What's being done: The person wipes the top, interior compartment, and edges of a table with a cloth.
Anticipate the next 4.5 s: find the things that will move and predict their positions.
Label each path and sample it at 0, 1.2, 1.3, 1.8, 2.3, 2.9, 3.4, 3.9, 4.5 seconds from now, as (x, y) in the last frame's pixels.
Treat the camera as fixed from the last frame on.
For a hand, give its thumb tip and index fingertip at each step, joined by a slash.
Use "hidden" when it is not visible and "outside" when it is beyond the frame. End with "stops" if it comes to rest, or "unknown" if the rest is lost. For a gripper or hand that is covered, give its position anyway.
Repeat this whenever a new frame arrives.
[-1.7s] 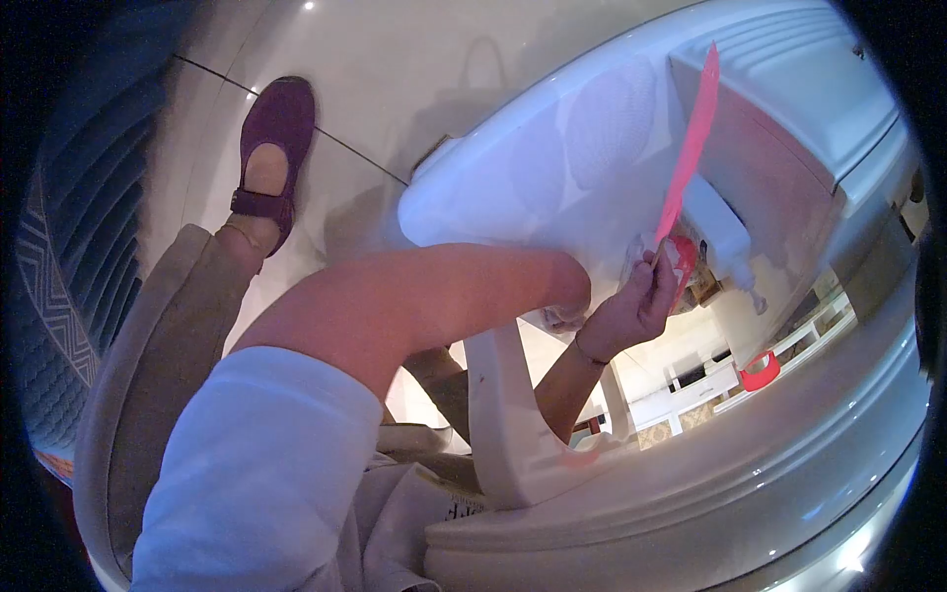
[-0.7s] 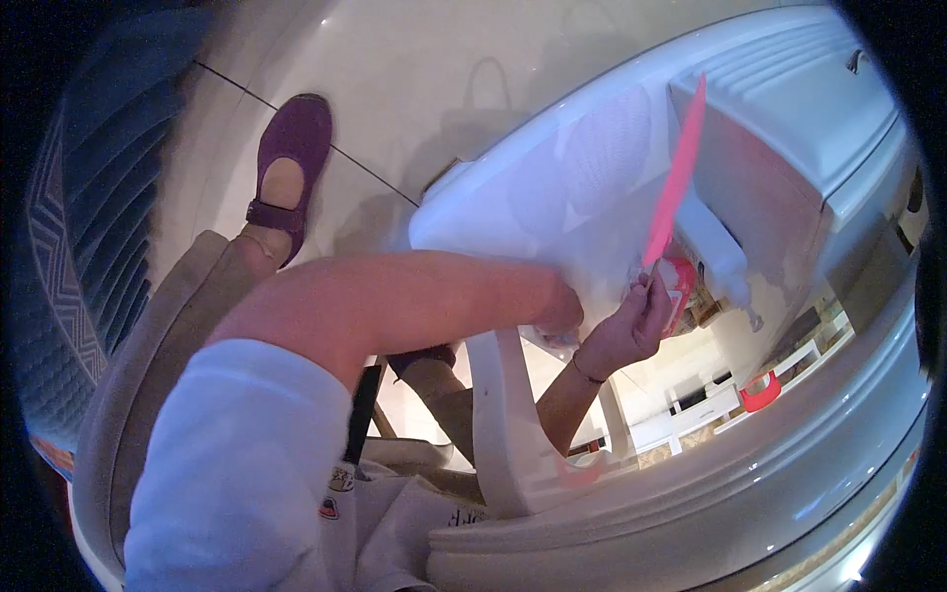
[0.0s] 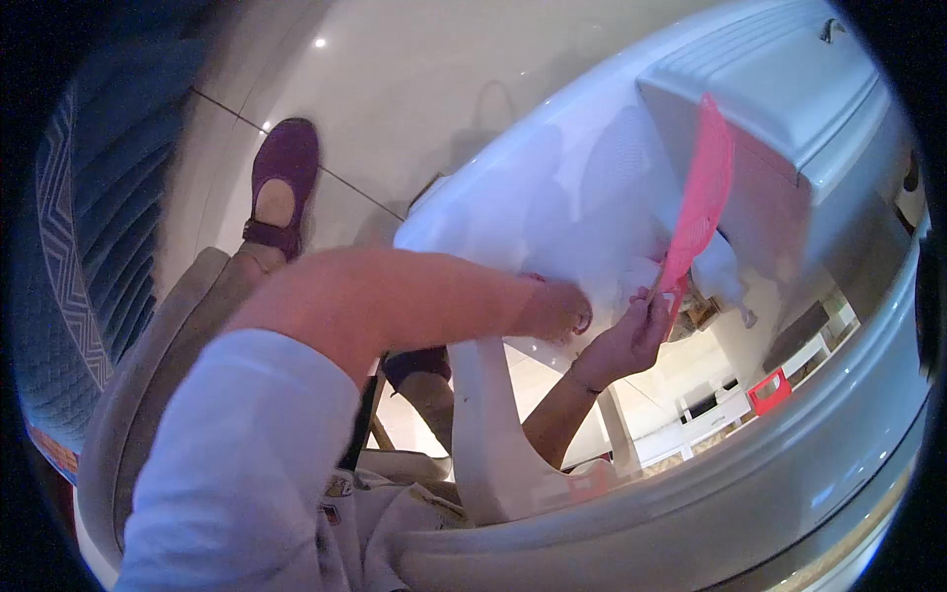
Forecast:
white and orange cloth: (570, 326) (558, 243) (562, 241) (580, 172) (535, 187) (461, 227) (467, 219) (464, 294) hidden
pink fly swatter with wooden handle: (690, 229) (678, 210) (670, 212) (681, 218) (619, 215) (581, 184) stops
left hand: (559, 341)/(560, 333) (533, 259)/(558, 242) (544, 251)/(569, 233) (562, 187)/(594, 134) (553, 152)/(564, 127) (437, 221)/(428, 195) (435, 223)/(413, 203) (448, 321)/(442, 279) (510, 427)/(528, 407)
right hand: (644, 302)/(654, 289) (639, 304)/(650, 288) (637, 303)/(649, 288) (644, 303)/(651, 291) (621, 276)/(630, 262) (589, 274)/(604, 258) (506, 393)/(512, 378) (427, 514)/(417, 499) (687, 556)/(720, 535)

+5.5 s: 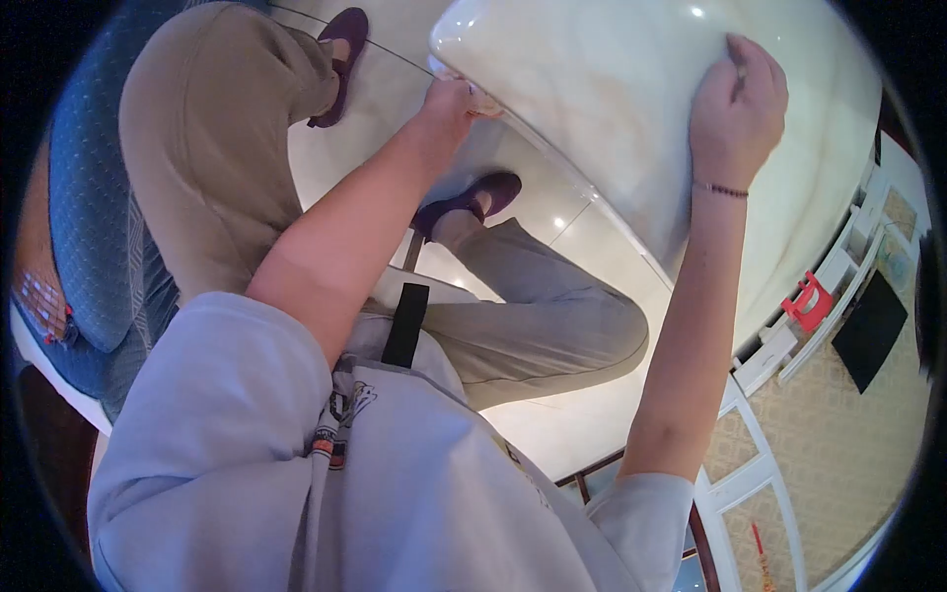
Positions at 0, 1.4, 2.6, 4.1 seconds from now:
white and orange cloth: (479, 102) (487, 164) hidden (706, 333)
left hand: (473, 65)/(487, 58) (493, 171)/(506, 144) unknown
right hand: (730, 62)/(730, 37) (531, 243)/(561, 217) outside (718, 352)/(716, 337)

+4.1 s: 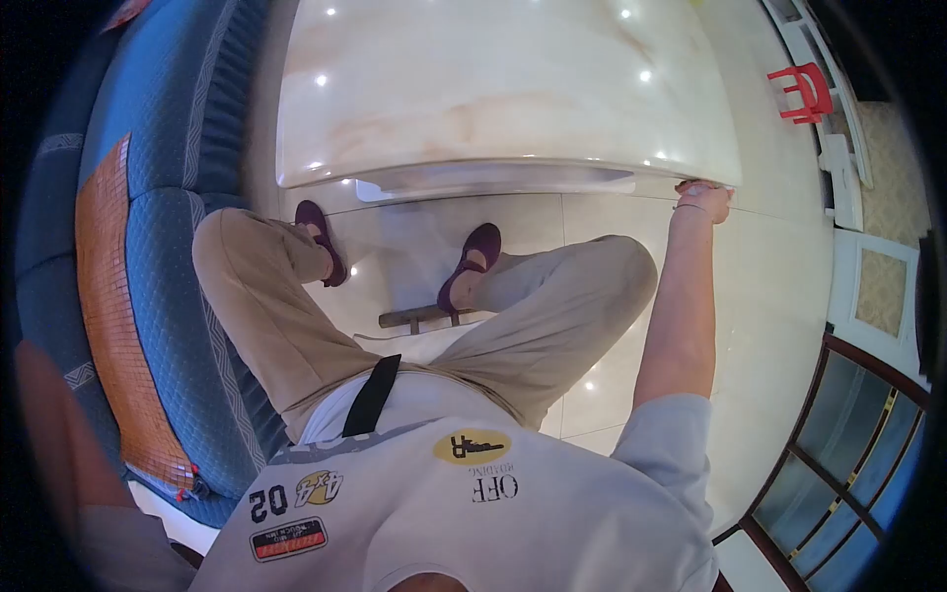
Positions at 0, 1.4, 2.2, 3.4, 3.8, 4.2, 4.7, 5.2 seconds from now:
white and orange cloth: (698, 185) (501, 185) (679, 188) (372, 197) hidden hidden hidden (409, 210)
left hand: (210, 181)/(227, 159) (348, 89)/(336, 73) stops
right hand: (725, 187)/(709, 177) (523, 167)/(515, 159) (704, 168)/(697, 153) (381, 183)/(388, 166) (520, 164)/(536, 150) (546, 180)/(556, 173) (471, 185)/(476, 173) (405, 186)/(403, 180)

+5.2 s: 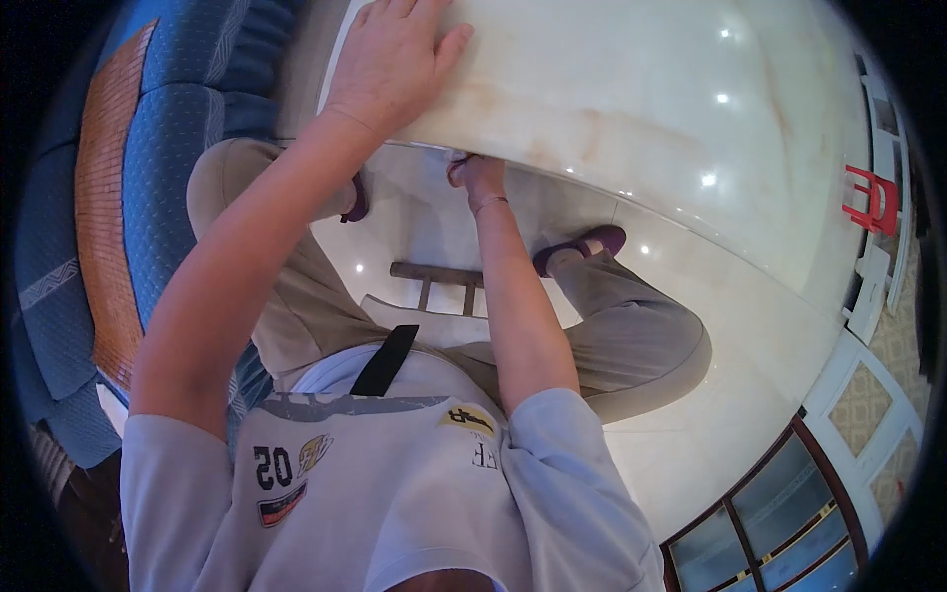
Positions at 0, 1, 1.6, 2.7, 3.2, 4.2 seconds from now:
white and orange cloth: (459, 170) (546, 180) (656, 213) (638, 207) (552, 176) hidden
right hand: (463, 143)/(463, 134) (577, 170)/(568, 138) (679, 200)/(664, 176) (670, 205)/(668, 186) (585, 173)/(576, 146) (658, 201)/(672, 189)

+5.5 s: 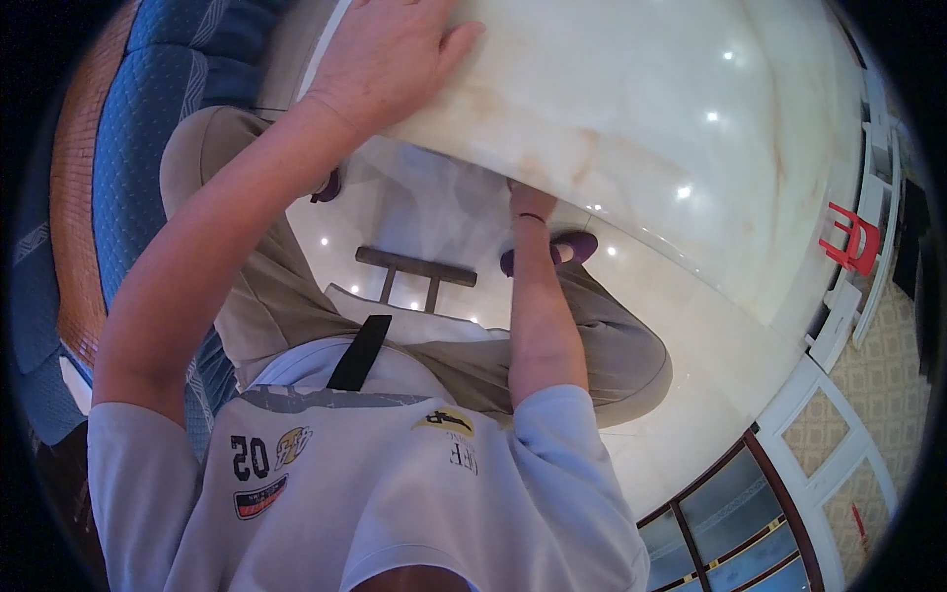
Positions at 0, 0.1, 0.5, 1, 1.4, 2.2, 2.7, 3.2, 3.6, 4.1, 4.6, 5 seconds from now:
white and orange cloth: hidden hidden (438, 157) (435, 162) (436, 178) (650, 263) (468, 201) (581, 166) (486, 139) (606, 46) stops
pink fly swatter with wooden handle: hidden hidden hidden hidden outside outside outside outside outside outside (457, 15) (440, 24)
left hand: (467, 27)/outside (467, 26)/outside (473, 22)/outside (465, 27)/outside (466, 26)/outside (448, 8)/outside (314, 85)/(310, 84) (351, 68)/(346, 69) (369, 68)/(369, 68) (359, 15)/(363, 13) (515, 76)/(514, 82) (479, 51)/(480, 50)
right hand: (511, 164)/(532, 152) (487, 159)/(507, 145) (454, 138)/(459, 120) (449, 166)/(463, 128) (455, 166)/(460, 141) (669, 251)/(668, 241) (455, 188)/(468, 186) (545, 182)/(550, 160) (443, 199)/(469, 142) (583, 76)/(601, 41) (580, 74)/(613, 39) (580, 73)/(628, 40)

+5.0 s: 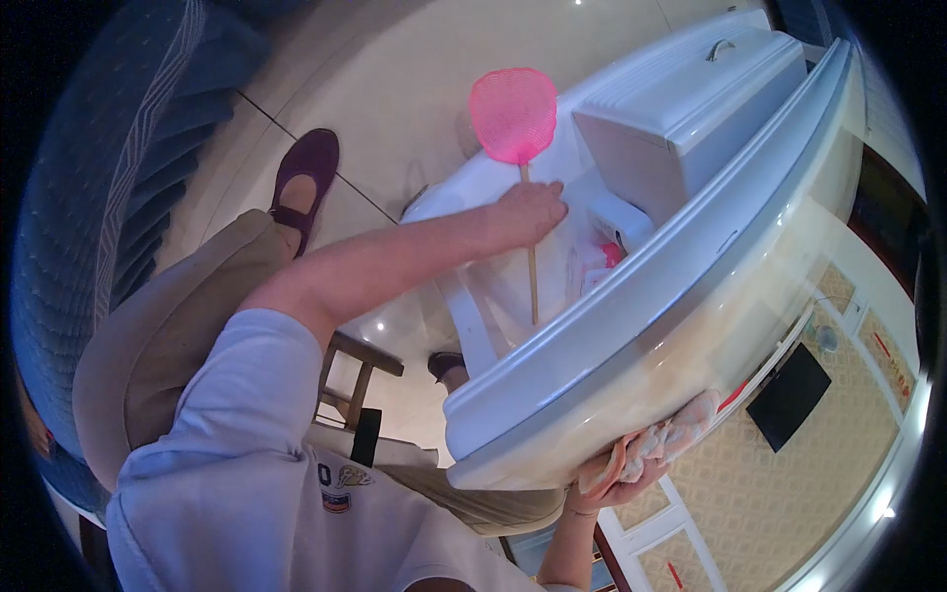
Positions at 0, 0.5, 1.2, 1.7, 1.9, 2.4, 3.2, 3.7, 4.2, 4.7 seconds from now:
white and orange cloth: (648, 447) (643, 442) (604, 459) (646, 463) (649, 467) (619, 468) (481, 415) (560, 446) (583, 439) (553, 389)
pink fly swatter with wooden handle: (524, 163) (509, 175) hidden hidden hidden hidden hidden hidden hidden hidden
left hand: (538, 224)/(538, 219) (522, 233)/(526, 228) (593, 74)/(588, 60) (701, 432)/(727, 420) (677, 425)/(702, 418) (676, 422)/(701, 407) stops
right hand: (620, 453)/(659, 440) (617, 456)/(635, 446) (549, 476)/(599, 472) (623, 466)/(658, 460) (642, 465)/(660, 460) (620, 471)/(616, 465) (473, 418)/(470, 411) (574, 444)/(574, 438) (603, 441)/(602, 431) (570, 372)/(575, 367)

